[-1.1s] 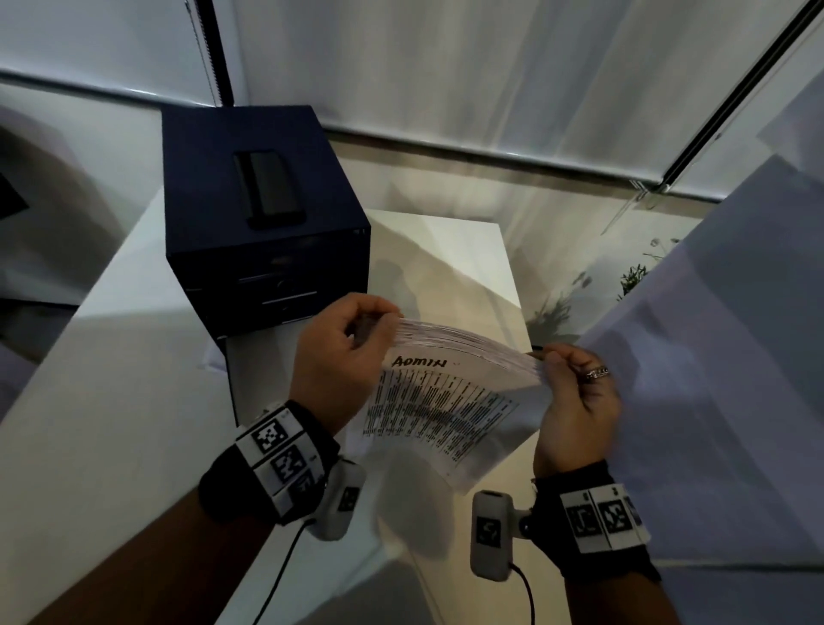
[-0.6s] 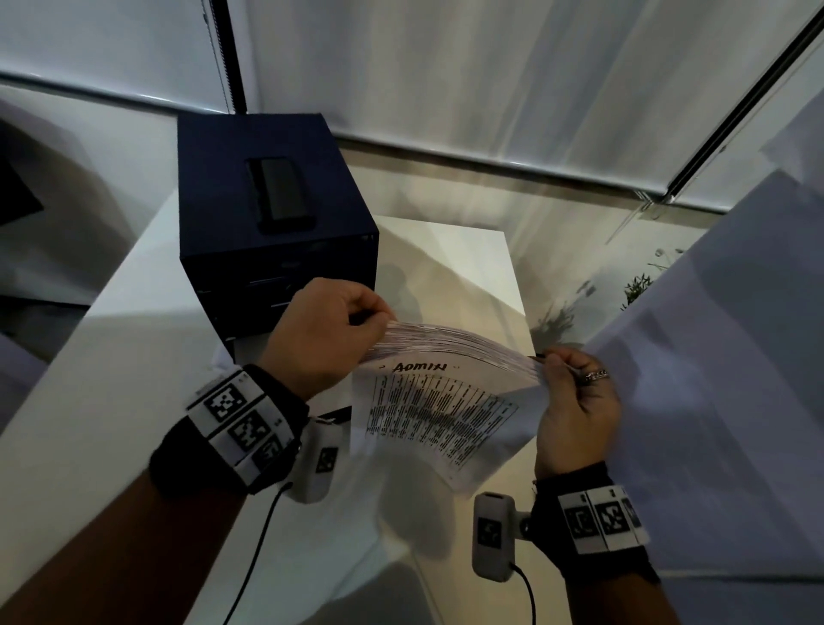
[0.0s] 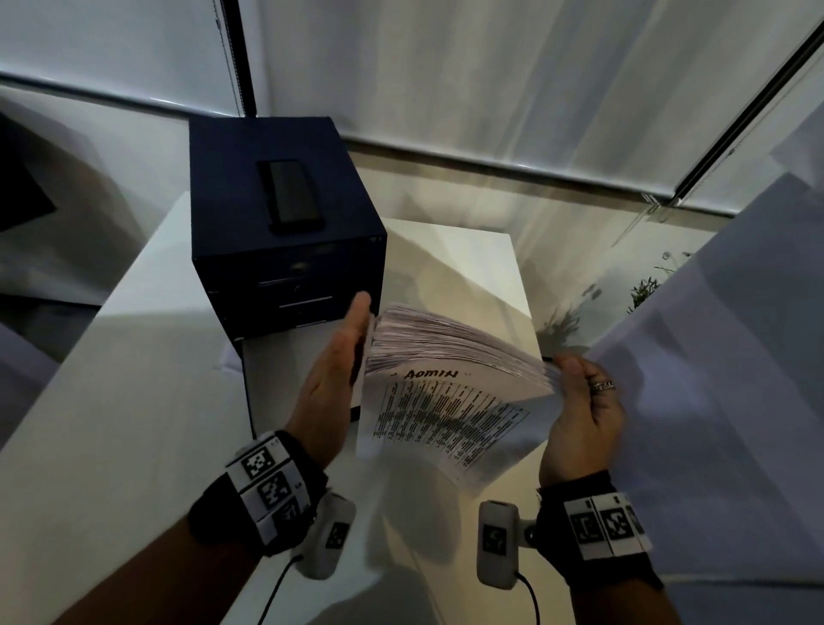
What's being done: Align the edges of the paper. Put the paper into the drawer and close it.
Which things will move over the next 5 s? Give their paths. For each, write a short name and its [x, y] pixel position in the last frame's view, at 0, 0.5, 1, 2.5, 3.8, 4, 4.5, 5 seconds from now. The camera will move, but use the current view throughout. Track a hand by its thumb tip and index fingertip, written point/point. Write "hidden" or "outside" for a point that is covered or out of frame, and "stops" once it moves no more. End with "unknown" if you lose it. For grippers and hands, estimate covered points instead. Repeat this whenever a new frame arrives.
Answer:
stack of printed paper marked ADMIN: [448, 405] [452, 402] [461, 403] [466, 464] [474, 460] [485, 438] [348, 429] [319, 370]
left hand: [360, 317]/[395, 312] [379, 337]/[365, 293] [409, 388]/[414, 359] [419, 456]/[411, 451] [427, 446]/[418, 452] [436, 432]/[429, 431] [292, 433]/[298, 440] [271, 365]/[276, 388]
right hand: [569, 363]/[557, 363] [573, 372]/[559, 369] [500, 411]/[526, 389] [515, 482]/[524, 479] [524, 472]/[532, 469] [541, 452]/[541, 446] [419, 402]/[409, 405] [400, 395]/[397, 404]

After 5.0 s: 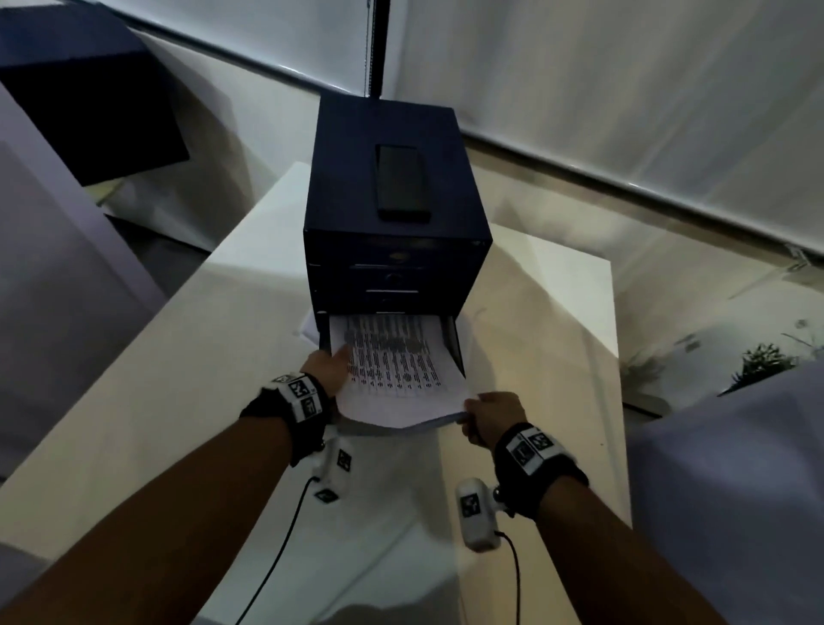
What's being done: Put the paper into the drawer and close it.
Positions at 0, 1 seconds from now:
left hand: [350, 345]/[348, 368] [353, 403]/[361, 343]
right hand: [468, 407]/[463, 415] [447, 379]/[446, 359]

